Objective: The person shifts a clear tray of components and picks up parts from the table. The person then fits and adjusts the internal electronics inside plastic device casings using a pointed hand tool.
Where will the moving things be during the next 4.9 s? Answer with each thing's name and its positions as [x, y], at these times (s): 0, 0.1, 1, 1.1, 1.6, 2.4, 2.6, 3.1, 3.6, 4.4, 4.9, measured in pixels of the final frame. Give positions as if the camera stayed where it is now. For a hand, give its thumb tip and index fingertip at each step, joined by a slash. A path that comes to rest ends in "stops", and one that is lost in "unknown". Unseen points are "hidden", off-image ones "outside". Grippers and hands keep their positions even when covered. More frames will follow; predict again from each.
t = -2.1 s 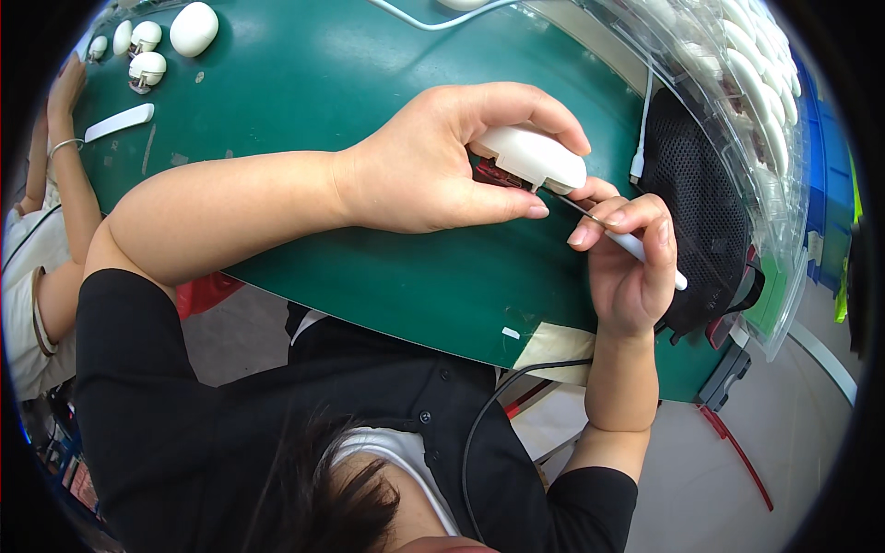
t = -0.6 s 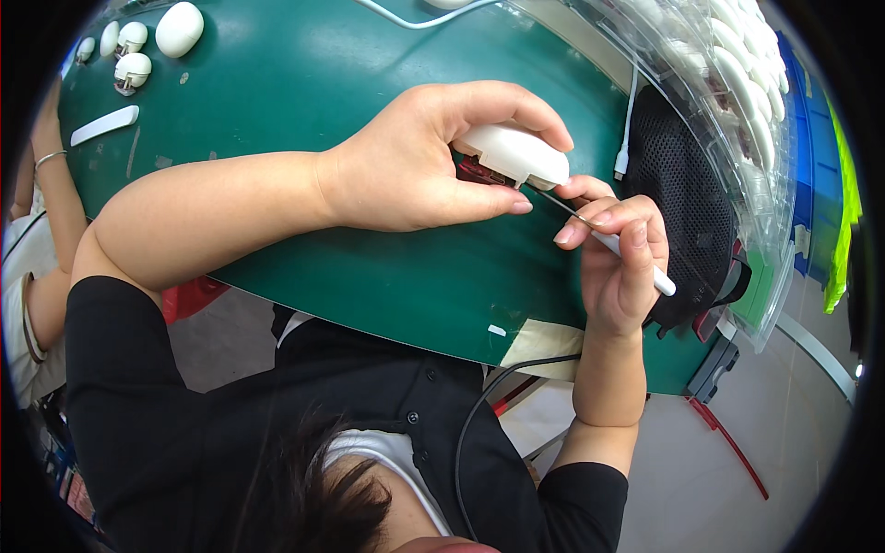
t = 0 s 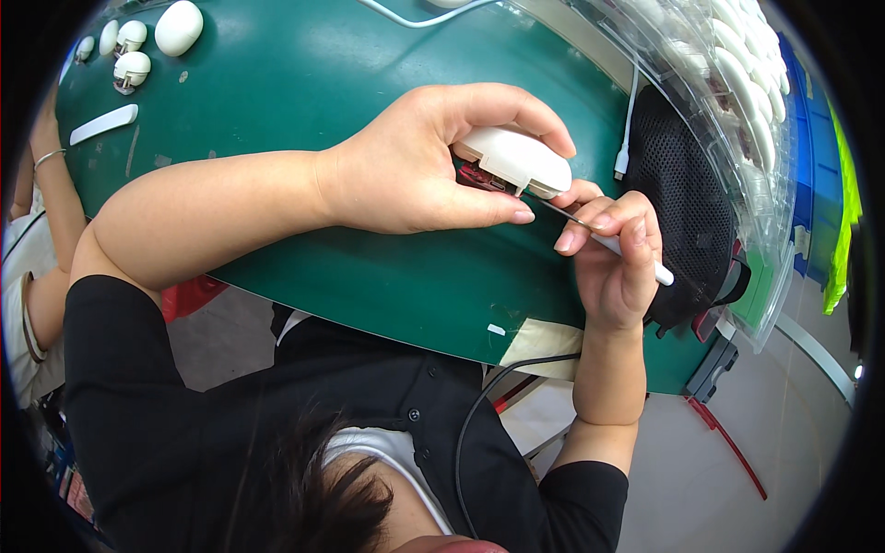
white-handled pointed tool: [608, 242] [608, 242] [612, 252] [613, 253] [612, 250] [612, 249] [612, 248] [613, 247] [612, 250] [625, 275] [598, 286]
white oval device casing: [514, 160] [517, 160] [517, 166] [517, 167] [519, 172] [520, 178] [517, 171] [516, 166] [516, 173] [516, 150] [515, 153]
left hand: [514, 218]/[561, 153] [516, 220]/[561, 155] [515, 217]/[563, 160] [515, 216]/[564, 160] [517, 220]/[562, 167] [517, 231]/[565, 174] [516, 229]/[561, 168] [518, 220]/[562, 160] [516, 225]/[560, 170] [520, 203]/[557, 142] [518, 202]/[555, 143]
right hand: [636, 227]/[597, 232] [635, 226]/[597, 230] [612, 238]/[591, 233] [615, 240]/[592, 234] [610, 234]/[589, 234] [612, 242]/[592, 241] [611, 235]/[591, 238] [616, 234]/[589, 230] [608, 240]/[587, 239] [619, 265]/[604, 249] [556, 262]/[560, 244]

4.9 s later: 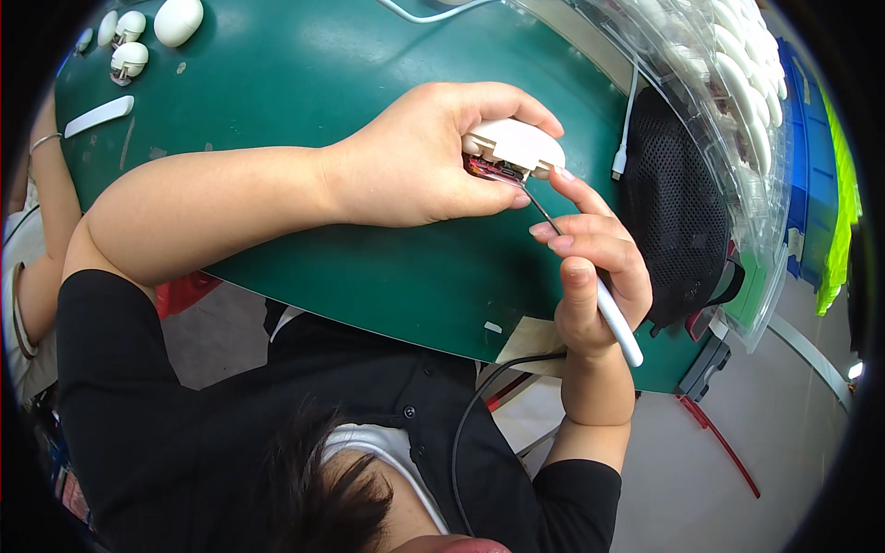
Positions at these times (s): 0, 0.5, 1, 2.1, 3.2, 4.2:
white-handled pointed tool: [595, 283] [593, 280] [594, 277] [596, 278] [620, 305] [599, 280]
white oval device casing: [513, 149] [513, 150] [512, 152] [515, 148] [509, 161] [507, 171]
right hand: [553, 259]/[557, 241] [550, 253]/[555, 240] [570, 275]/[544, 235] [560, 258]/[548, 240] [591, 288]/[575, 245] [643, 274]/[574, 253]

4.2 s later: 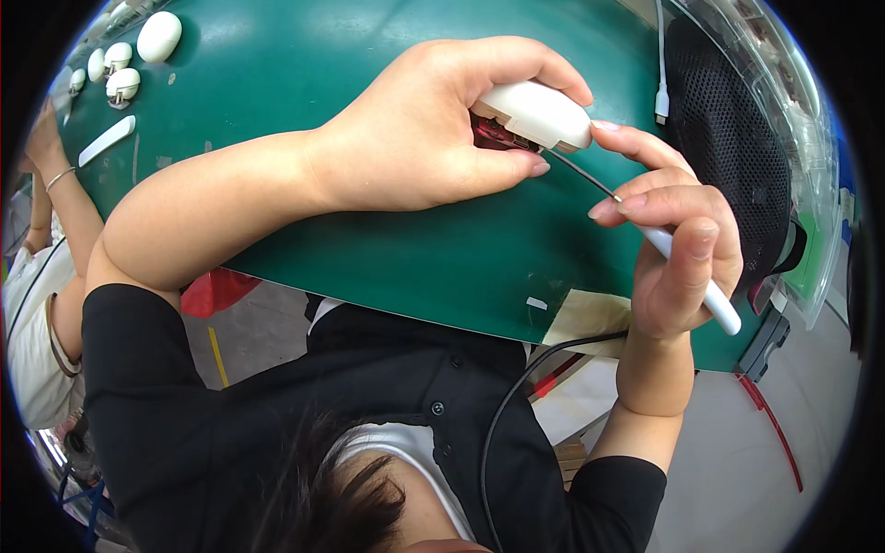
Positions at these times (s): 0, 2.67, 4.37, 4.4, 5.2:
white-handled pointed tool: [660, 241] [667, 207] [676, 222] [677, 224] [714, 218]
white oval device casing: [532, 116] [533, 126] [532, 104] [532, 105] [529, 88]
left hand: [530, 158]/[578, 104] [525, 165]/[571, 115] [549, 164]/[573, 99] [548, 165]/[572, 99] [549, 151]/[562, 88]
right hand: [714, 230]/[626, 207] [692, 176]/[632, 188] [737, 230]/[645, 198] [741, 232]/[648, 197] [760, 203]/[698, 186]

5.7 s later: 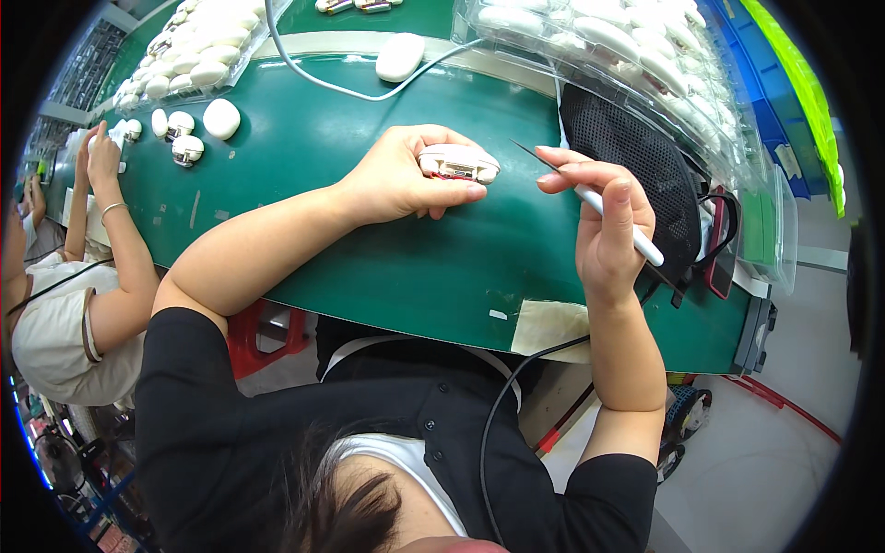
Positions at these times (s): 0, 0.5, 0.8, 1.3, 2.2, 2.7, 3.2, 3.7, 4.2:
white-handled pointed tool: [593, 199] [571, 210] [564, 209] [556, 210] [556, 208] [556, 206] [601, 200] [600, 205] [605, 216]
white oval device casing: [459, 163] [456, 166] [460, 174] [463, 180] [462, 180] [463, 179] [434, 183] [279, 61] hidden
left hand: [473, 196]/[478, 167] [469, 204]/[481, 149] [472, 211]/[486, 157] [475, 218]/[492, 163] [477, 220]/[494, 160] [479, 220]/[495, 160] [450, 237]/[447, 159] [297, 71]/[270, 59] outside
right hand: [612, 178]/[567, 177] [567, 178]/[549, 201] [560, 179]/[544, 207] [552, 181]/[537, 209] [559, 175]/[542, 211] [559, 175]/[541, 213] [604, 168]/[578, 193] [575, 169]/[558, 189] [572, 181]/[554, 197]

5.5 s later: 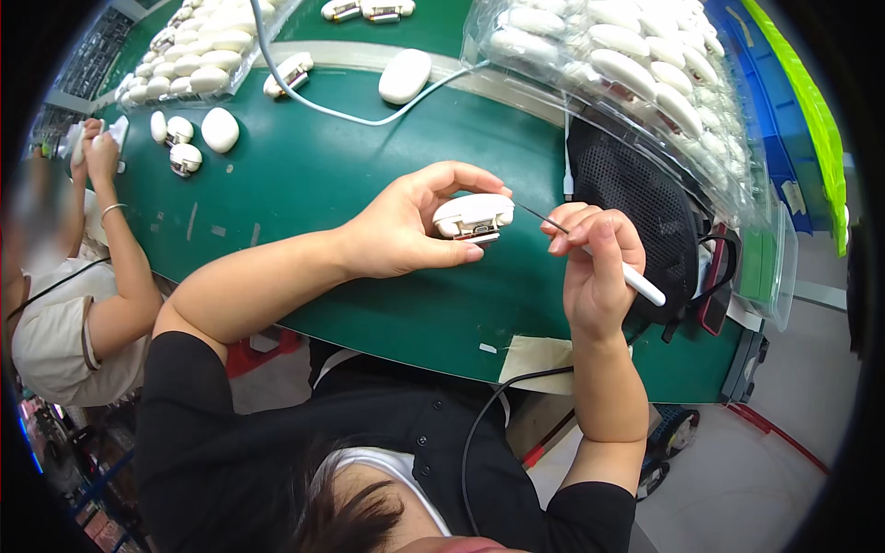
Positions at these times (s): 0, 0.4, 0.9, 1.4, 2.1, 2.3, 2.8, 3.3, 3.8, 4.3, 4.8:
white-handled pointed tool: [599, 256] [575, 253] [562, 254] [565, 252] [609, 246] [609, 246] [607, 256] [613, 257] [607, 260] [599, 270] [576, 266]
white oval device casing: [473, 217] [466, 207] [464, 211] [460, 205] [350, 23] [367, 12] [363, 16] [360, 20] [360, 20] [360, 20] hidden
white oval device casing: hidden hidden hidden hidden hidden hidden outside [523, 12] [438, 221] [461, 203] [467, 209]
left hand: [477, 253]/[502, 194] [465, 247]/[491, 195] [467, 245]/[489, 195] [470, 241]/[486, 187] [364, 39]/[351, 23] [367, 33]/[361, 12] outside [262, 18]/[266, 10] [430, 269]/[454, 176] [463, 242]/[486, 183] [456, 234]/[491, 188]
right hand: [600, 221]/[571, 236] [578, 224]/[550, 247] [554, 225]/[534, 247] [563, 219]/[540, 245] [596, 206]/[573, 222] [591, 205]/[566, 216] [582, 216]/[565, 230] [590, 217]/[569, 228] [591, 216]/[567, 227] [585, 232]/[565, 246] [570, 235]/[548, 254]

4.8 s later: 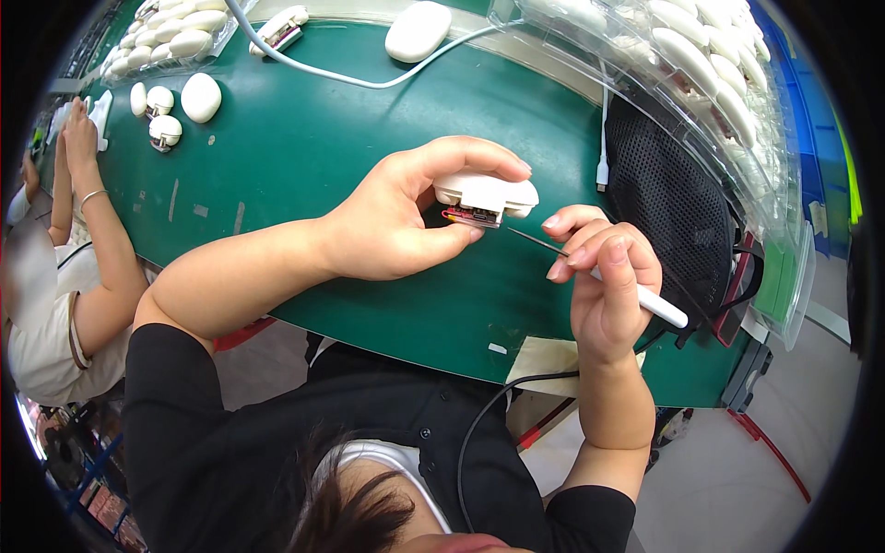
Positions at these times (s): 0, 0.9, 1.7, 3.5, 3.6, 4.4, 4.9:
white-handled pointed tool: [608, 281] [604, 281] [601, 272] [650, 284] [650, 288] [645, 271] [642, 300]
white oval device casing: [485, 196] [493, 216] [495, 217] hidden hidden outside outside
white oval device casing: hidden hidden hidden outside outside [269, 139] [494, 194]
left hand: [469, 225]/[517, 174] [466, 231]/[521, 205] [472, 239]/[524, 206] unknown
right hand: [607, 244]/[577, 261] [588, 242]/[563, 265] [588, 233]/[560, 262] [631, 233]/[601, 255] [628, 236]/[599, 258] [634, 218]/[604, 233] [651, 254]/[605, 265]

